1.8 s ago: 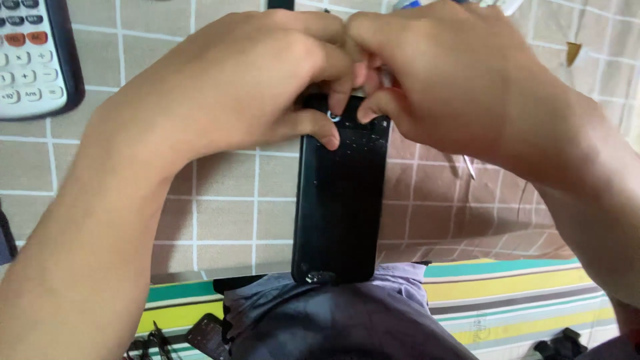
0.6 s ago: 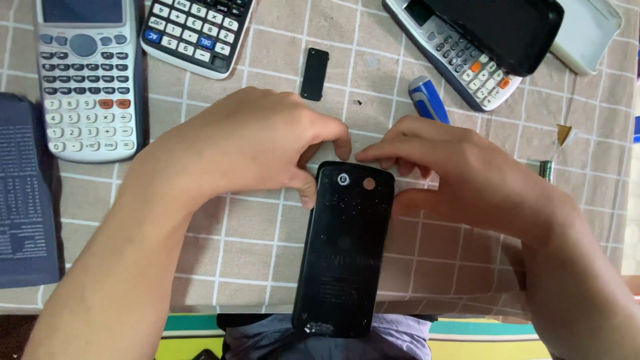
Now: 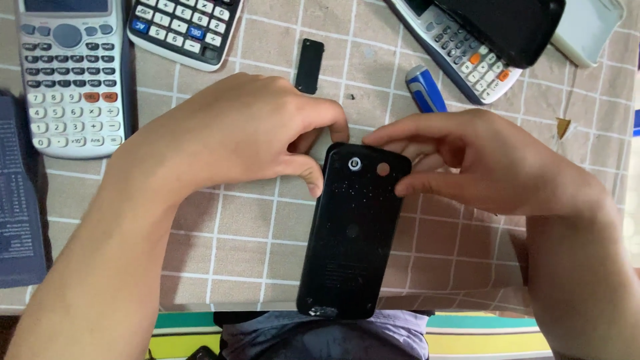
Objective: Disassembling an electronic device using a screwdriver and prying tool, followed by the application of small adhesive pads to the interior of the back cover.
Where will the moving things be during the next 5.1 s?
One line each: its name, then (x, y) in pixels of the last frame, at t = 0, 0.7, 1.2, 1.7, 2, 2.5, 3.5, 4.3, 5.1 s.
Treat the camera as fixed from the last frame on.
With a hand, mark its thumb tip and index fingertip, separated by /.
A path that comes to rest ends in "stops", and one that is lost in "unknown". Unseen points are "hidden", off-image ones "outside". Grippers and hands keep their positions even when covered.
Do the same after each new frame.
black calculator: (353, 231) (367, 227) (370, 239) (370, 214) (370, 214) (369, 212) (371, 212) (367, 215) (364, 218)
silver button cell battery: hidden (337, 123) (334, 121) (356, 140) (363, 145) (364, 145) (365, 151) hidden hidden
left hand: (314, 189)/(322, 160) (320, 105)/(320, 107) (332, 126)/(334, 121) (356, 149)/(354, 142) (361, 153)/(365, 145) (361, 154)/(375, 147) (363, 152)/(362, 127) (365, 160)/(365, 120) (359, 167)/(362, 126)
right hand: (398, 187)/(368, 143) (385, 163)/(369, 152) (375, 179)/(359, 171) (383, 142)/(365, 124) (381, 146)/(369, 124) (377, 149)/(365, 128) (370, 155)/(372, 128) (383, 158)/(366, 133) (380, 164)/(364, 142)

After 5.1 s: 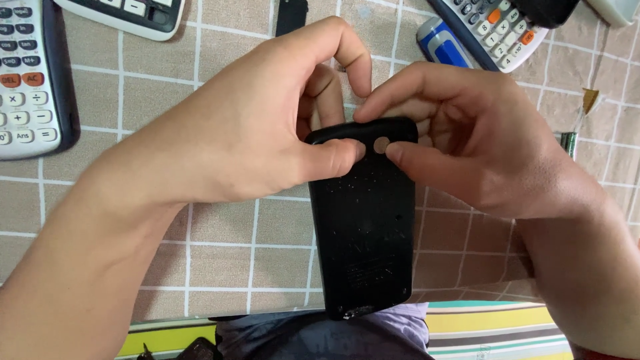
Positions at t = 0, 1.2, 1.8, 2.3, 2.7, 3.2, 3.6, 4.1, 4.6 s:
black calculator: (364, 217) (373, 192) (377, 191) (383, 195) (387, 199) (389, 203) (389, 203) (382, 206) (381, 206)
silver button cell battery: hidden hidden hidden hidden (388, 119) (385, 123) (384, 128) (374, 136) (372, 138)
left hand: (357, 155)/(360, 104) (361, 105)/(345, 113) (375, 111)/(359, 120) (386, 111)/(361, 126) (373, 128)/(379, 83) (377, 130)/(379, 89) (380, 130)/(385, 92) (361, 143)/(380, 103) (358, 143)/(370, 98)
right hand: (382, 149)/(363, 122) (395, 118)/(383, 78) (375, 127)/(383, 86) (372, 128)/(390, 114) (391, 122)/(407, 119) (395, 125)/(408, 124) (395, 123)/(406, 97) (386, 135)/(401, 106) (385, 134)/(400, 105)

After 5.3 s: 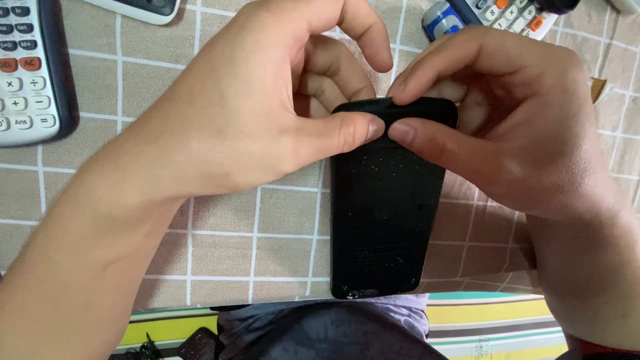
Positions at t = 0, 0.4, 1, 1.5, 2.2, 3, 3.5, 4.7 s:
black calculator: (387, 197) (386, 197) (380, 190) (376, 199) (369, 201) (377, 205) (396, 195) (439, 160)
silver button cell battery: (376, 129) (375, 128) (368, 120) hidden hidden (393, 112) (398, 115) (441, 90)
left hand: (379, 131)/(382, 74) (374, 128)/(379, 77) (360, 125)/(386, 98) (373, 126)/(361, 131) (324, 127)/(333, 145) (390, 104)/(374, 87) (372, 126)/(381, 72) (403, 92)/(421, 50)
right hand: (390, 128)/(404, 92) (394, 118)/(409, 86) (403, 114)/(409, 48) (395, 121)/(395, 71) (382, 123)/(380, 86) (396, 120)/(383, 110) (403, 123)/(402, 97) (446, 70)/(451, 68)

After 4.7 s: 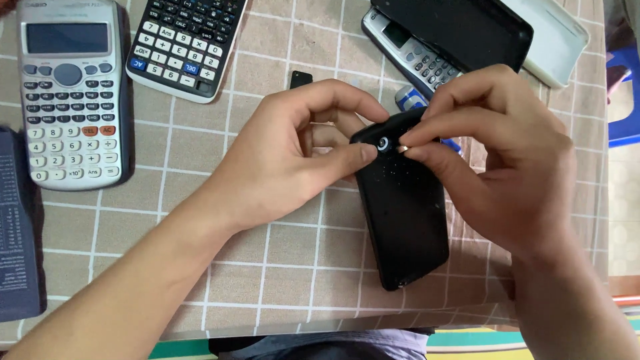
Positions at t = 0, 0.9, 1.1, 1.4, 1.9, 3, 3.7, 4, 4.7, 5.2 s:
black calculator: (403, 198) (403, 209) (402, 210) (403, 209) (406, 206) (390, 223) (377, 187) (370, 200) (372, 215) (374, 213)
silver button cell battery: (402, 149) (387, 152) (387, 153) (388, 156) (388, 158) hidden (361, 129) hidden hidden hidden
left hand: (374, 151)/(384, 124) (380, 168)/(379, 120) (381, 168)/(380, 120) (379, 168)/(379, 120) (378, 167)/(384, 124) (372, 177)/(376, 127) (359, 117)/(363, 101) (367, 136)/(367, 112) (348, 146)/(378, 122) (352, 148)/(372, 123)
right hand: (405, 136)/(407, 135) (390, 145)/(397, 142) (391, 144)/(396, 142) (391, 144)/(408, 137) (390, 147)/(402, 116) (375, 166)/(383, 145) (417, 122)/(396, 89) (402, 135)/(388, 101) (403, 154)/(399, 113) (401, 171)/(405, 105)

